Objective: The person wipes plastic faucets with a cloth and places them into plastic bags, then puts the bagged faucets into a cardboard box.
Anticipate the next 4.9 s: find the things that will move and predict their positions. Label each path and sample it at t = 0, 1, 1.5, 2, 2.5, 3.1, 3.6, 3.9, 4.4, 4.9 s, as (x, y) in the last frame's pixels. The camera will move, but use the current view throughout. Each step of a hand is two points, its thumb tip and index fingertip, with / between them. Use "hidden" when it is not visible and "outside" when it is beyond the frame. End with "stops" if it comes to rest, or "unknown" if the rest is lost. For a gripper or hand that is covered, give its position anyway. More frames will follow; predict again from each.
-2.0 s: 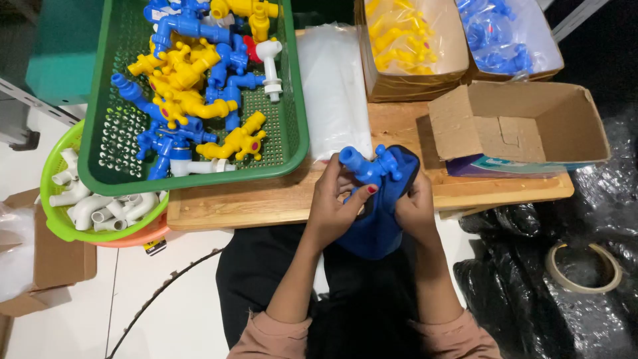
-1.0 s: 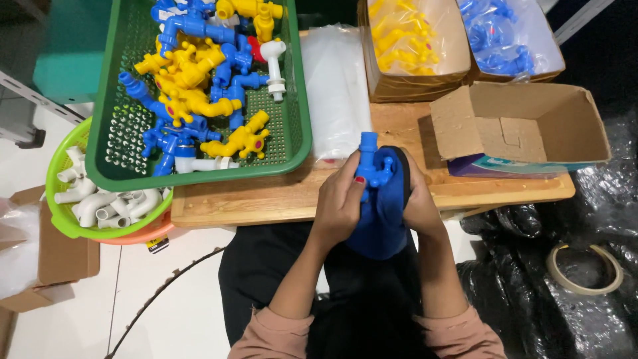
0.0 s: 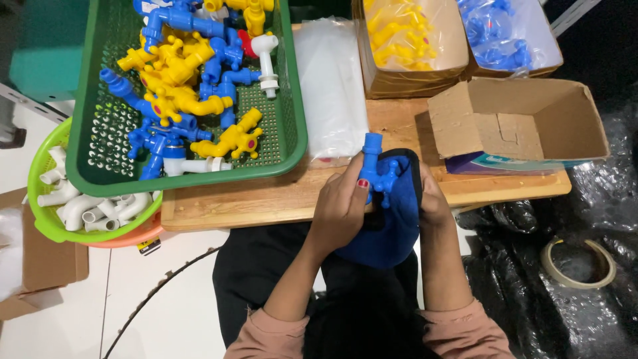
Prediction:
blue plastic faucet with cross handle: (374, 176) (373, 170) (368, 165) (366, 165) (370, 171) (371, 174) (373, 175) (371, 175) (360, 162) (374, 173)
blue and grey cloth: (389, 217) (381, 218) (378, 217) (376, 209) (382, 214) (383, 219) (383, 221) (382, 218) (378, 212) (379, 220)
left hand: (363, 179)/(366, 150) (363, 175)/(369, 144) (366, 175)/(357, 140) (363, 174)/(353, 142) (358, 177)/(359, 146) (362, 181)/(364, 149) (367, 185)/(365, 152) (376, 190)/(367, 151) (359, 174)/(348, 138) (364, 181)/(365, 148)
right hand: (398, 186)/(390, 172) (377, 184)/(383, 161) (376, 172)/(377, 154) (390, 179)/(382, 161) (394, 182)/(383, 171) (385, 191)/(380, 160) (389, 178)/(387, 163) (385, 172)/(385, 158) (380, 161)/(379, 170) (373, 186)/(374, 175)

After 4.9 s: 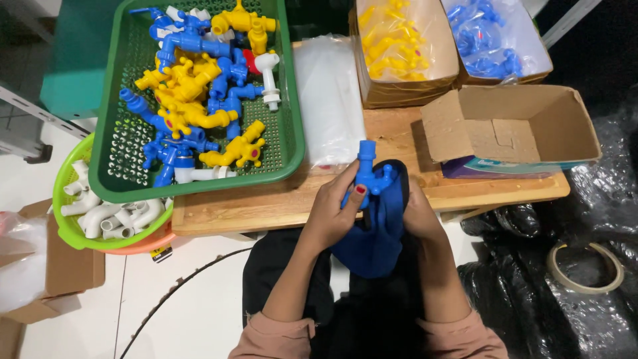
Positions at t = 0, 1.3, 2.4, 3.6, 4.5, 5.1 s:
blue plastic faucet with cross handle: (369, 179) (356, 185) (361, 184) (338, 192) (339, 203) (339, 203)
blue and grey cloth: (377, 225) (448, 195) (406, 197) (395, 242) stops
clear plastic bag: hidden hidden hidden (325, 105) (363, 123) (356, 174)
left hand: (360, 187)/(361, 156) (343, 185)/(360, 158) (353, 180)/(348, 150) (350, 195)/(330, 161) (335, 205)/(325, 171) (349, 166)/(359, 165)
right hand: (370, 192)/(371, 182) (506, 136)/(572, 131) (383, 236)/(407, 220) (337, 155)/(330, 135) (392, 124)/(414, 98) (372, 160)/(386, 134)

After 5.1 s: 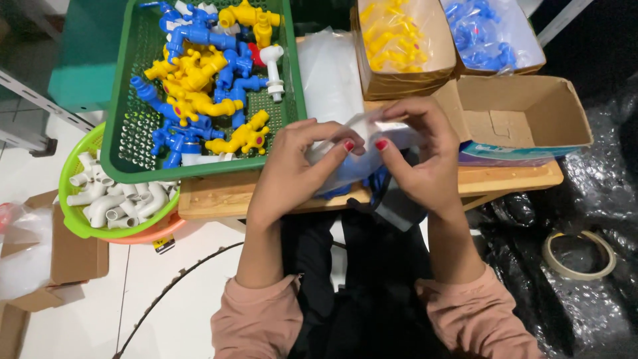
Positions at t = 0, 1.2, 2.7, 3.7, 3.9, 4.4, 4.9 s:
blue plastic faucet with cross handle: (344, 179) (344, 179) (350, 170) (458, 119) (465, 120) (424, 134) (390, 143)
clear plastic bag: (361, 152) (357, 157) (349, 158) (356, 163) (356, 161) (356, 157) (353, 166)
left hand: (354, 144)/(363, 143) (346, 163)/(358, 143) (319, 152)/(346, 133) (325, 160)/(350, 141) (326, 160)/(351, 141) (328, 158)/(352, 134) (332, 159)/(354, 141)
right hand: (376, 138)/(389, 114) (400, 119)/(400, 125) (368, 188)/(333, 154) (469, 125)/(500, 101) (476, 119)/(514, 108) (421, 140)/(449, 119) (393, 150)/(408, 134)

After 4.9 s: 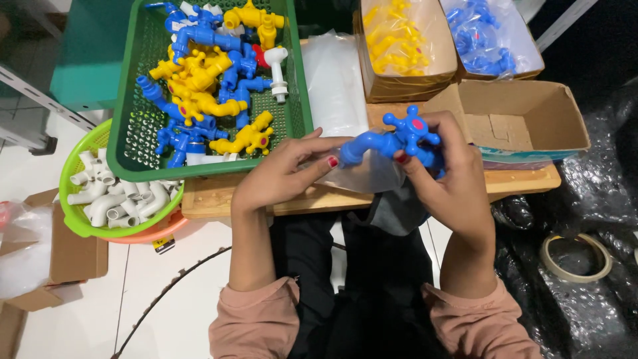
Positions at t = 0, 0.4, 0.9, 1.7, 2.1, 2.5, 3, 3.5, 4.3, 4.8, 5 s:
blue plastic faucet with cross handle: (396, 144) (382, 149) (384, 160) (368, 166) (364, 172) (370, 167) (367, 163) (369, 174) (387, 182) (363, 221) (342, 222)
clear plastic bag: (359, 167) (350, 164) (346, 155) (346, 164) (345, 170) (343, 168) (342, 167) (354, 181) (361, 205) (374, 234) (339, 229)
left hand: (338, 159)/(360, 142) (344, 174)/(355, 142) (340, 160)/(348, 132) (355, 192)/(359, 143) (360, 206)/(360, 140) (361, 202)/(359, 141) (371, 196)/(364, 133) (353, 174)/(364, 169) (368, 202)/(371, 204) (350, 195)/(355, 194) (341, 198)/(348, 199)
right hand: (399, 151)/(413, 136) (386, 155)/(402, 143) (397, 164)/(405, 155) (371, 170)/(375, 155) (362, 186)/(365, 152) (369, 166)/(377, 153) (366, 166)/(372, 152) (358, 177)/(361, 160) (380, 186)/(387, 171) (368, 220)/(364, 189) (365, 212)/(351, 188)

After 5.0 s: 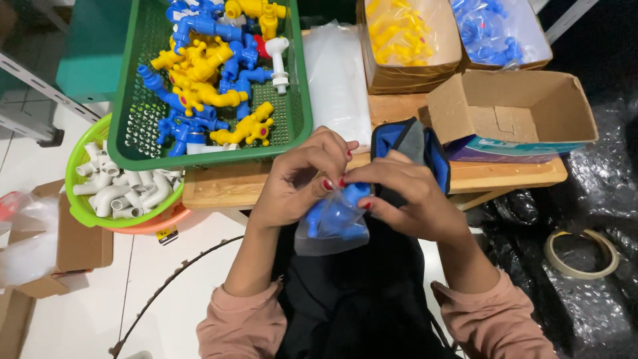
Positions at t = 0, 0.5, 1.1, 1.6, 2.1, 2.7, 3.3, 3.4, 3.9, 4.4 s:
blue plastic faucet with cross handle: (338, 211) (339, 225) (337, 229) (329, 230) (349, 232) (352, 234) (357, 231) (358, 219) (341, 200) (344, 183)
clear plastic bag: (334, 217) (340, 231) (337, 222) (329, 223) (348, 226) (350, 236) (357, 229) (358, 213) (341, 181) (346, 171)
left hand: (334, 186)/(343, 187) (328, 182)/(337, 187) (336, 191)/(345, 193) (322, 211)/(318, 217) (335, 227)/(343, 230) (342, 230)/(332, 219) (331, 224)/(327, 213) (342, 231)/(326, 208) (332, 160)/(299, 159) (299, 150)/(265, 129)
right hand: (360, 201)/(347, 177) (349, 203)/(336, 186) (359, 217)/(360, 217) (347, 240)/(359, 238) (365, 229)/(351, 214) (364, 269)/(363, 264) (390, 247)/(395, 242) (382, 229)/(399, 224) (359, 179)/(395, 108) (366, 175)/(363, 178)

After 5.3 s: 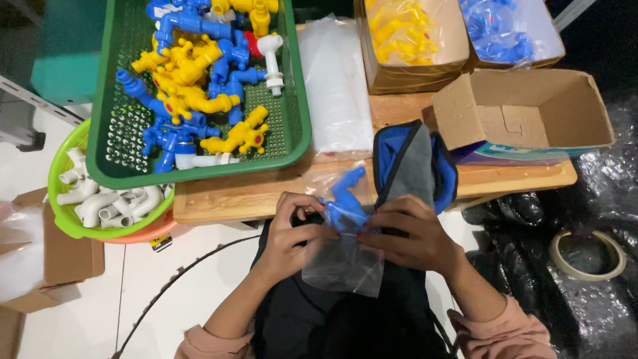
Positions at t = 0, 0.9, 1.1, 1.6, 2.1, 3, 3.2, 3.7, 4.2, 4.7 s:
blue plastic faucet with cross handle: (345, 202) (340, 204) (342, 205) (342, 206) (346, 205) (405, 203) (420, 210) (464, 198) (581, 117) outside
clear plastic bag: (344, 229) (337, 207) (338, 205) (337, 206) (344, 203) (406, 199) (425, 206) (472, 195) (582, 114) outside
left hand: (331, 229)/(337, 235) (319, 236)/(323, 248) (320, 228)/(317, 216) (320, 225)/(308, 197) (339, 222)/(325, 183) (392, 203)/(342, 131) (405, 234)/(411, 166) (468, 212)/(476, 167) (616, 60)/outside (486, 55)/(482, 34)
right hand: (374, 247)/(364, 239) (365, 216)/(370, 197) (369, 210)/(383, 185) (366, 201)/(365, 199) (344, 231)/(355, 200) (397, 231)/(424, 160) (429, 232)/(461, 151) (501, 231)/(484, 155) (602, 142)/(594, 108) outside

